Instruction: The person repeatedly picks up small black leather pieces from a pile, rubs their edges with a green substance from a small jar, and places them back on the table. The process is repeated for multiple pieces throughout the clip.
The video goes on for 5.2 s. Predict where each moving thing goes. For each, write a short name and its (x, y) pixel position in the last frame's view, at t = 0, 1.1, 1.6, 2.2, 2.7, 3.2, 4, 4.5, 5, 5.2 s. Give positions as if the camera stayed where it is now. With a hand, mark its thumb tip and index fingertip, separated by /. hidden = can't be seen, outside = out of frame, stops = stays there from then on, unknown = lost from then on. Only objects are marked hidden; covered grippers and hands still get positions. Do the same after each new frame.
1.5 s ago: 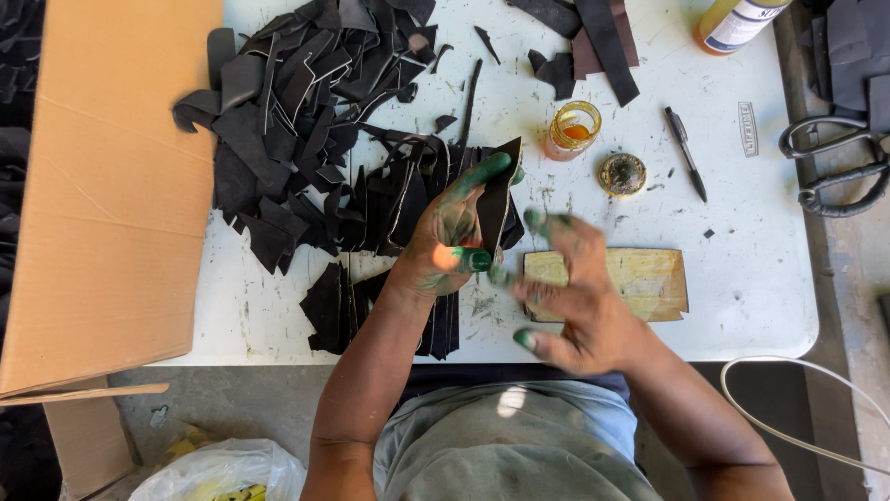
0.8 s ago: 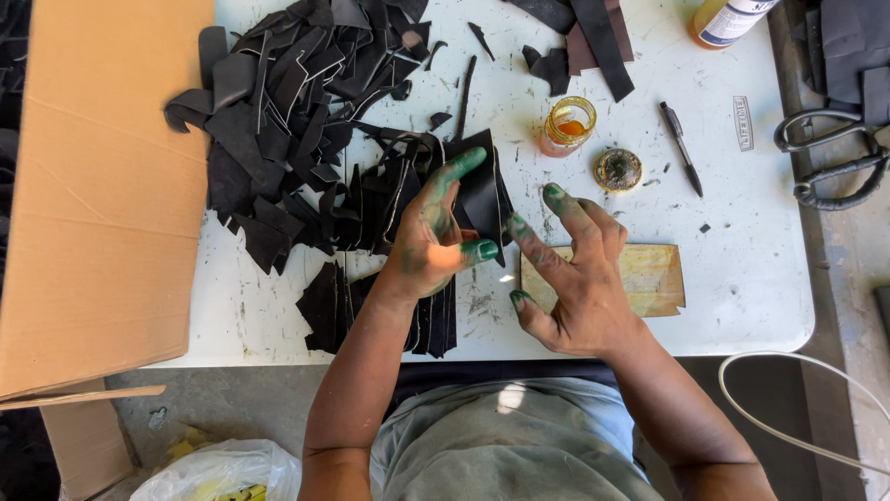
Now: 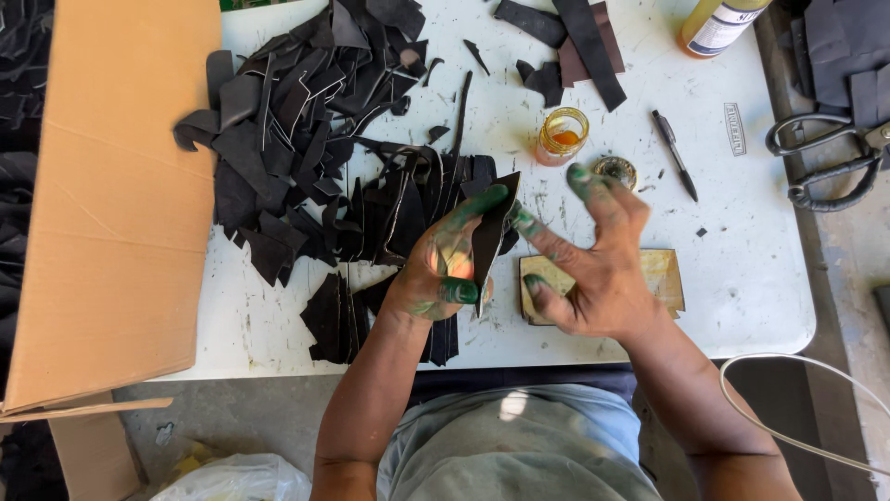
black leather piece: (491, 237) (481, 188) (490, 190) (498, 193) (499, 201) (480, 207) (424, 190) (417, 181) stops
left hand: (471, 288)/(499, 189) (468, 237)/(471, 168) (494, 236)/(478, 174) (485, 241)/(490, 175) (485, 251)/(495, 180) (481, 246)/(478, 202) (427, 203)/(391, 160) (417, 197)/(398, 167) (421, 201)/(403, 172) (422, 200)/(406, 181)
right hand: (526, 286)/(517, 229) (553, 267)/(538, 194) (504, 255)/(561, 167) (520, 329)/(505, 270) (524, 354)/(503, 303) (581, 219)/(596, 159) (557, 243)/(581, 184) (497, 196)/(498, 126) (490, 194)/(482, 121) (491, 200)/(485, 122)

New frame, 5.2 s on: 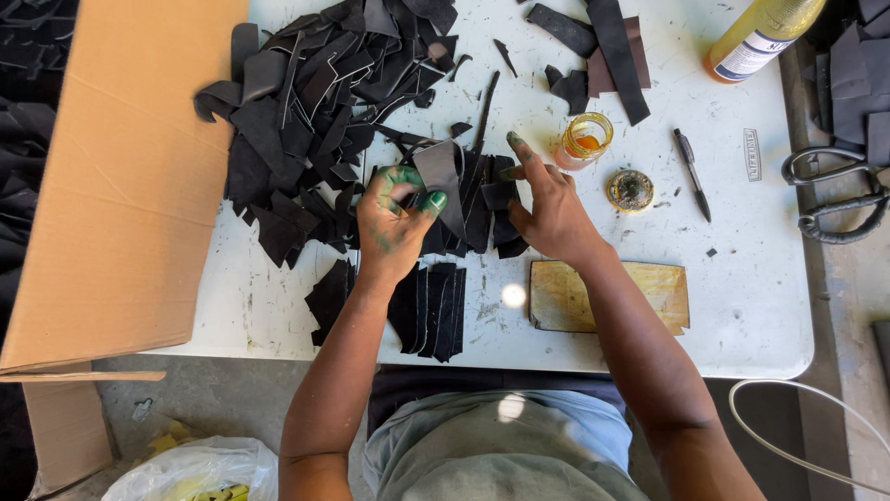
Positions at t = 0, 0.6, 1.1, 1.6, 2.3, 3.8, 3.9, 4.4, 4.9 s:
black leather piece: (441, 181) (510, 195) (478, 212) (431, 224) (431, 224) (431, 224) (431, 224) hidden hidden
black leather piece: hidden hidden hidden hidden hidden (446, 8) (442, 16) (476, 167) (502, 236)
left hand: (442, 197)/(427, 177) (492, 194)/(503, 191) (473, 210)/(465, 228) (371, 104)/(393, 82) (418, 155)/(405, 134) outside (420, 1)/outside (458, 135)/(451, 109) (502, 212)/(505, 177)
right hand: (509, 203)/(513, 125) (532, 255)/(572, 169) (551, 250)/(584, 170) (564, 239)/(620, 172) (624, 217)/(704, 152) (570, 177)/(583, 142) (577, 176)/(585, 140) (609, 235)/(605, 167) (574, 268)/(560, 199)

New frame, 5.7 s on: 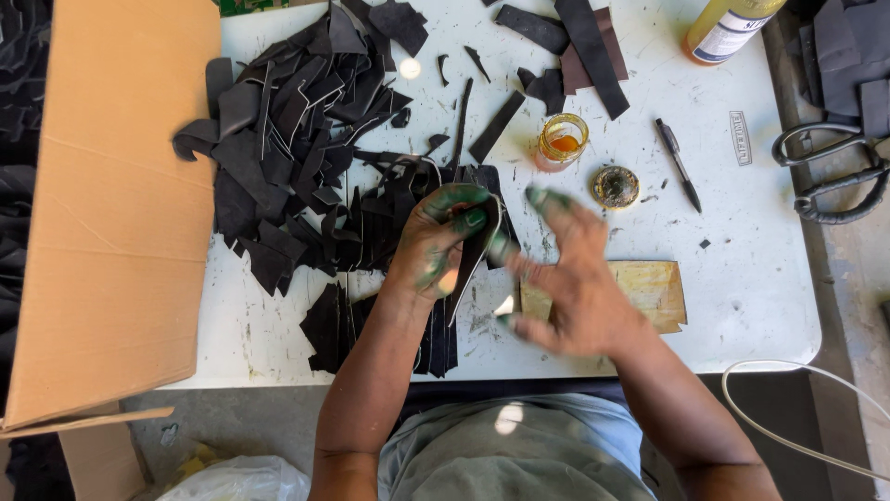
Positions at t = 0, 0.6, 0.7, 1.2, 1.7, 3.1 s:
black leather piece: (473, 250) (487, 228) (485, 224) (476, 222) (486, 210) (496, 219)
left hand: (474, 218)/(475, 197) (487, 243)/(478, 197) (488, 240)/(479, 191) (468, 247)/(459, 206) (476, 259)/(480, 189) (482, 274)/(489, 187)
right hand: (511, 330)/(499, 262) (516, 291)/(511, 214) (515, 291)/(511, 219) (576, 180)/(567, 149) (531, 297)/(518, 230) (532, 303)/(514, 265)

